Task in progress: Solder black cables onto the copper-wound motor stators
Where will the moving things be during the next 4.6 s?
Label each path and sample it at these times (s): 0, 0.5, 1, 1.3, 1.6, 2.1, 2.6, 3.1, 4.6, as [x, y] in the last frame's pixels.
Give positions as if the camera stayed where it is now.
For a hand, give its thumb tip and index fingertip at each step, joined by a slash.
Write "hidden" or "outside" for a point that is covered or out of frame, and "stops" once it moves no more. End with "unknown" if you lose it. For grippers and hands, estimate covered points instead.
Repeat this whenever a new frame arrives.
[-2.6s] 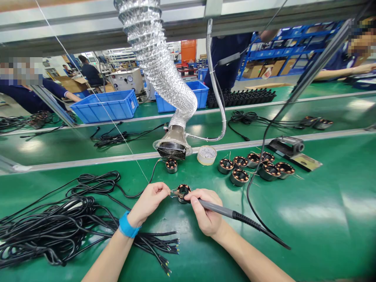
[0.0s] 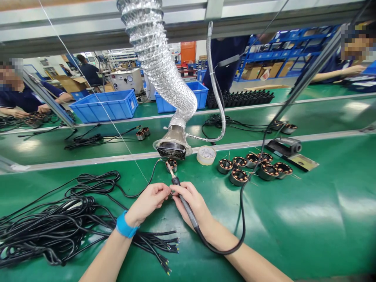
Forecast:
grey soldering iron: [183, 200] [188, 195] [199, 200] [210, 218] [206, 221] [207, 220] [209, 220] [205, 213] [187, 195]
thin solder wire: [124, 139] [125, 139] [124, 140] [124, 140] [124, 140] [124, 140] [124, 141] [124, 138] [116, 127]
right hand: [178, 198]/[169, 187] [182, 191]/[176, 182] [188, 192]/[184, 186] [197, 208]/[190, 212] [191, 212]/[185, 214] [195, 210]/[187, 213] [196, 208]/[189, 211] [192, 202]/[186, 201] [181, 198]/[176, 183]

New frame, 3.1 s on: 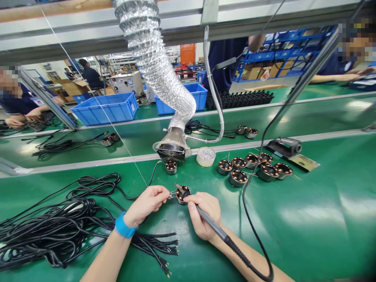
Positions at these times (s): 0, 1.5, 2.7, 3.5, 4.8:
grey soldering iron: [203, 214] [186, 196] [189, 200] [246, 185] [235, 192]
copper-wound motor stator: [183, 195] [181, 194] [178, 196] [182, 169] [139, 151]
black power cable: [96, 190] [76, 203] [71, 211] [97, 184] [107, 185]
black power cable: [100, 180] [100, 180] [100, 180] [100, 180] [92, 178]
thin solder wire: [123, 141] [114, 129] [114, 129] [130, 139] [107, 134]
left hand: [174, 192]/[169, 200] [177, 193]/[175, 197] [175, 186]/[174, 195] [153, 176]/[158, 174] [144, 155]/[139, 158]
right hand: [191, 204]/[185, 202] [180, 200]/[174, 185] [185, 196]/[177, 189] [241, 180]/[236, 169] [228, 187]/[224, 180]

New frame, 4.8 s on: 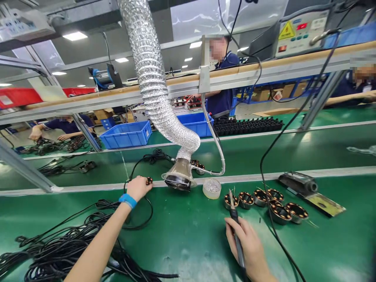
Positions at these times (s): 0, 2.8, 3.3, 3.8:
grey soldering iron: [237, 235] hidden [231, 223] [233, 238]
copper-wound motor stator: [149, 181] [124, 171] stops
black power cable: [120, 215] [103, 170] stops
black power cable: [109, 205] [111, 163] stops
black power cable: hidden [76, 238] [93, 194] [109, 204]
thin solder wire: [125, 164] [154, 167] stops
left hand: [153, 184]/[148, 186] [60, 251]/[74, 236] [81, 203]/[87, 198] [128, 235]/[137, 227]

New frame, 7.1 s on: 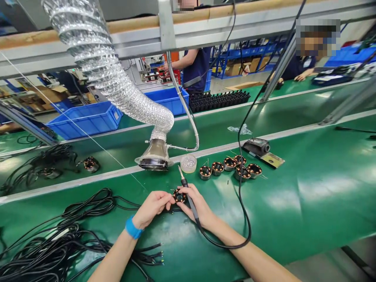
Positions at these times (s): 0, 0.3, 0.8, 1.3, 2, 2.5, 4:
grey soldering iron: [190, 199] [190, 197] [188, 203] [187, 201] [182, 197] [181, 195] [178, 198]
copper-wound motor stator: [180, 196] [180, 195] [179, 202] [177, 202] [170, 201] stops
black power cable: [97, 204] [96, 204] hidden hidden [88, 210] stops
thin solder wire: [112, 155] [112, 155] hidden hidden [108, 157] [107, 157] [100, 156]
left hand: [172, 194]/[174, 204] [168, 210]/[168, 211] unknown
right hand: [181, 203]/[179, 193] [181, 202]/[179, 191] [174, 214]/[178, 195] [174, 210]/[175, 195] [170, 195]/[171, 188] [166, 197]/[171, 187] [163, 197]/[168, 189]

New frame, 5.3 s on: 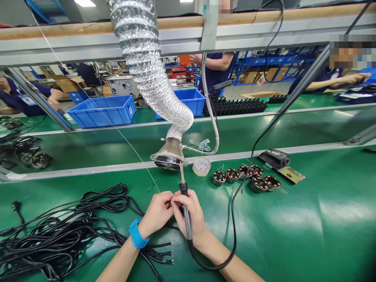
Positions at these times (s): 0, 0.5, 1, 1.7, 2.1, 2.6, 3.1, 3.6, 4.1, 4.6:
grey soldering iron: [186, 208] [194, 203] [208, 202] [211, 208] [214, 206] [207, 207] [187, 203] [188, 205] [190, 202] [202, 208]
left hand: [180, 203]/[181, 208] [177, 198]/[176, 204] [175, 195]/[174, 199] [176, 194]/[174, 199] [176, 194]/[174, 199] [175, 194]/[174, 199] [177, 198]/[176, 203] [178, 195]/[175, 202] [176, 197]/[174, 202] [176, 198]/[173, 204]
right hand: [176, 204]/[173, 199] [181, 199]/[183, 192] [198, 192]/[192, 187] [198, 197]/[189, 201] [202, 195]/[192, 198] [195, 196]/[187, 195] [182, 199]/[176, 188] [182, 202]/[176, 191] [182, 199]/[179, 188] [192, 198]/[188, 194]

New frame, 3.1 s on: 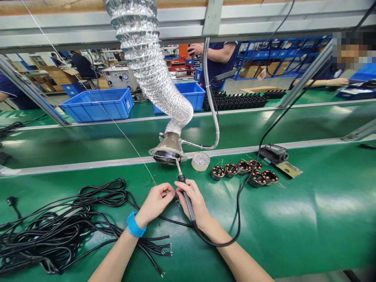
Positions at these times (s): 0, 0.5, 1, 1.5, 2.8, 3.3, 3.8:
grey soldering iron: [187, 197] [187, 199] [189, 197] [201, 203] [211, 209] [185, 203] [184, 203]
right hand: [182, 193]/[175, 183] [181, 196]/[176, 185] [181, 194]/[179, 183] [192, 193]/[188, 188] [200, 199]/[191, 204] [180, 198]/[174, 188] [179, 199]/[172, 190]

